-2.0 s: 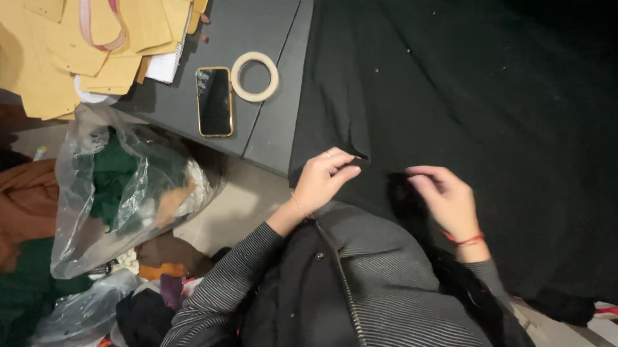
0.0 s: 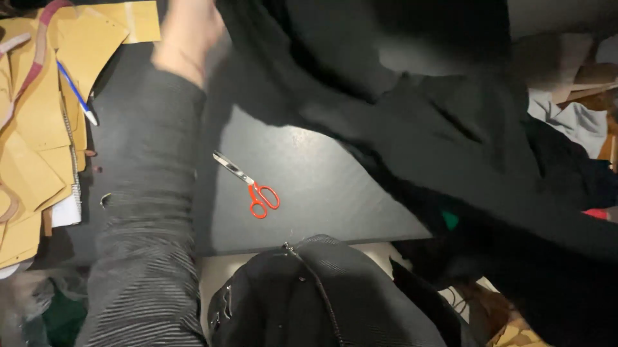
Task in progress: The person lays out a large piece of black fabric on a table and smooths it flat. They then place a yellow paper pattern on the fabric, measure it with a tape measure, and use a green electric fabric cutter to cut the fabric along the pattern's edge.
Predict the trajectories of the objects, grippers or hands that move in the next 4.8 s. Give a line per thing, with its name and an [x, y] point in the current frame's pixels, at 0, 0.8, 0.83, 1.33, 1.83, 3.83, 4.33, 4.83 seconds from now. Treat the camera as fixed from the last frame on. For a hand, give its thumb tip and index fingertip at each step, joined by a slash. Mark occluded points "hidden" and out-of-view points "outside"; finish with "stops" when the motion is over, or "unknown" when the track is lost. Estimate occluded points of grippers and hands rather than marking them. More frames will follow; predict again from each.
large black fabric: [425, 106] [406, 154] [407, 155] [420, 152] [424, 157] hidden [349, 163] [341, 136]
left hand: [271, 23]/[269, 4] [319, 199]/[318, 191] [318, 204]/[318, 197] [327, 212]/[352, 174] [333, 193]/[342, 179] unknown
right hand: [538, 270]/[534, 232] [350, 220]/[347, 207] [348, 220]/[346, 207] [359, 199]/[357, 188] [368, 226]/[371, 200] unknown

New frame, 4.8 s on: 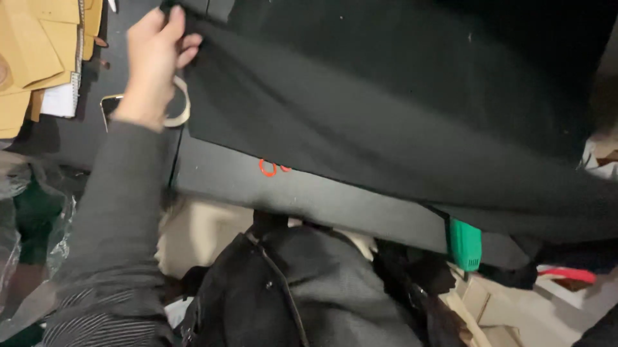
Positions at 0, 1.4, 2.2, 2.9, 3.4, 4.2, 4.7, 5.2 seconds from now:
large black fabric: [396, 101] [426, 131] [435, 113] [491, 46] [422, 108] [406, 111] [438, 117] [438, 117]
red-handled scissors: [271, 167] [187, 116] [189, 97] [189, 97] [189, 97] [189, 97] [220, 109] [228, 112]
green electric fabric cutter: [465, 239] [330, 212] [350, 204] [350, 204] [350, 204] [350, 204] [319, 167] [269, 131]
smartphone: [111, 110] [133, 135] [145, 129] [145, 129] [145, 129] [145, 129] [164, 123] [178, 146]
roll of masking tape: [174, 102] [174, 102] [174, 102] [174, 102] [174, 102] [174, 102] [174, 102] [208, 87]
left hand: [178, 10]/[185, 15] [205, 151]/[211, 135] [292, 109]/[276, 103] outside [250, 87]/[246, 86] [234, 119]/[222, 122] [238, 139]/[231, 117] [229, 148]/[225, 122]
right hand: [602, 167]/[600, 179] [332, 235]/[342, 201] [572, 241]/[560, 246] outside outside [508, 201]/[527, 192] [328, 197]/[334, 158] [268, 174]/[288, 131]

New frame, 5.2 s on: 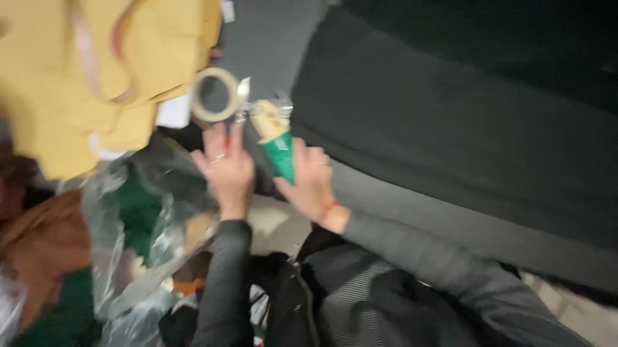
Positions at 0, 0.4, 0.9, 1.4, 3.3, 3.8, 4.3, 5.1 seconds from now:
large black fabric: [464, 106] [464, 106] [461, 117] [491, 136] [451, 102] stops
red-handled scissors: [238, 114] [225, 139] [215, 135] stops
green electric fabric cutter: [276, 141] [235, 137] stops
smartphone: [188, 151] [183, 138] [168, 135] stops
roll of masking tape: [214, 94] [200, 93] stops
left hand: [239, 152]/[235, 126] [245, 158]/[228, 134] [318, 149]/[328, 139] [314, 164]/[324, 158] [364, 49]/[373, 18] [323, 71]/[316, 31] [379, 134]/[368, 100] [236, 151]/[235, 167]
right hand: [277, 180]/[297, 137] [369, 176]/[367, 161] outside outside outside [574, 119]/[602, 91] [387, 169]/[390, 136] [323, 149]/[324, 159]

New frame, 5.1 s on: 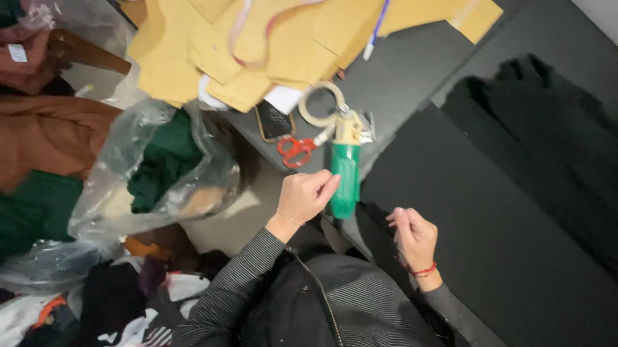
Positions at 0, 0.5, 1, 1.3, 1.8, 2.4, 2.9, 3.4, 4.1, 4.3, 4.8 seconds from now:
pink and white tape measure: [263, 29] [263, 29] [263, 29] [263, 29] [263, 29] [263, 29] [306, 23] [292, 13] outside outside outside
bunch of long yellow paper patterns: [275, 43] [275, 43] [275, 43] [275, 43] [275, 43] [228, 7] [278, 0] [359, 49] [344, 51] [346, 55] [331, 61]
wide yellow paper pattern pieces: [169, 53] [169, 53] [169, 53] [169, 53] [169, 53] [169, 53] [169, 53] [169, 53] [169, 53] [169, 53] [222, 32]
left hand: [337, 177]/[324, 188] [304, 145]/[291, 155] [310, 134]/[299, 141] [295, 135]/[284, 142] [171, 67]/[140, 47] [175, 58]/[155, 50] [252, 71]/[255, 21] [246, 78]/[230, 64] [289, 69]/[277, 49] [277, 57]/[263, 38] [197, 77]/[182, 67]
right hand: [398, 210]/[390, 218] [359, 172]/[351, 177] [341, 111]/[343, 104] [333, 79]/[334, 70] [344, 100]/[345, 93] [337, 125]/[329, 117] [339, 94]/[339, 84] [345, 94]/[349, 78] [333, 106]/[336, 83] [333, 101]/[338, 81] [328, 101]/[326, 90]

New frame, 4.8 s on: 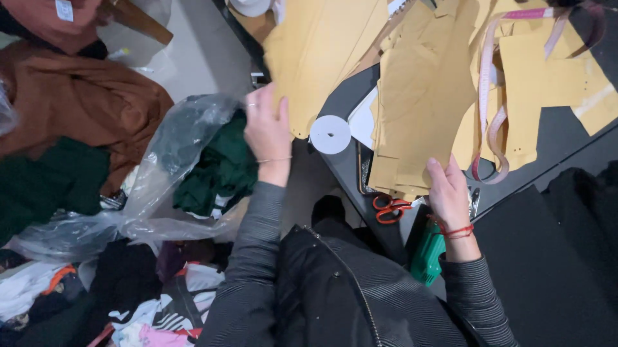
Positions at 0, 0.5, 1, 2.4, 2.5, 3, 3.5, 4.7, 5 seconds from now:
wide yellow paper pattern pieces: [319, 53] [380, 63] [288, 34] hidden hidden hidden hidden hidden hidden
bunch of assorted yellow paper patterns: hidden hidden hidden outside outside outside outside [364, 343] outside
left hand: [287, 104]/[271, 90] [342, 139]/[355, 128] [253, 90]/[216, 63] [446, 340]/[444, 342] outside outside [362, 320]/[359, 308] [344, 282]/[343, 277] [348, 313]/[345, 305]
right hand: [431, 162]/[427, 144] [424, 161]/[423, 146] [430, 152]/[433, 129] outside/[400, 343] outside outside [350, 346]/outside [345, 284]/[334, 298] [352, 291]/[339, 304]

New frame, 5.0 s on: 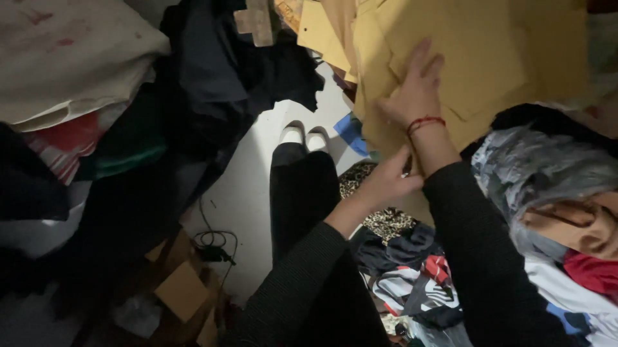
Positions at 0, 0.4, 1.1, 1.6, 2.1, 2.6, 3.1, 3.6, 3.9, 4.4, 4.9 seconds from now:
bunch of assorted yellow paper patterns: [454, 67] [433, 82] [430, 91] [458, 131] [449, 102] [424, 96] [396, 115] [386, 113] [388, 123] [429, 158] outside
left hand: [419, 175]/[415, 147] [366, 134]/[342, 107] [369, 126]/[356, 115] [316, 126]/[307, 119] [343, 140]/[319, 138] [354, 131]/[350, 127] [359, 137]/[355, 127] [352, 143]/[362, 126] [326, 100]/[309, 96] [336, 123]/[325, 110] [324, 208]/[354, 194]
right hand: [375, 101]/[431, 39] [412, 99]/[420, 66] [405, 94]/[433, 51] [460, 147]/[465, 142] [439, 117]/[444, 115] [414, 127]/[421, 116] [403, 130]/[415, 116] [384, 126]/[405, 111] [391, 128]/[412, 112] [439, 157]/[474, 144] [333, 288]/[307, 257]

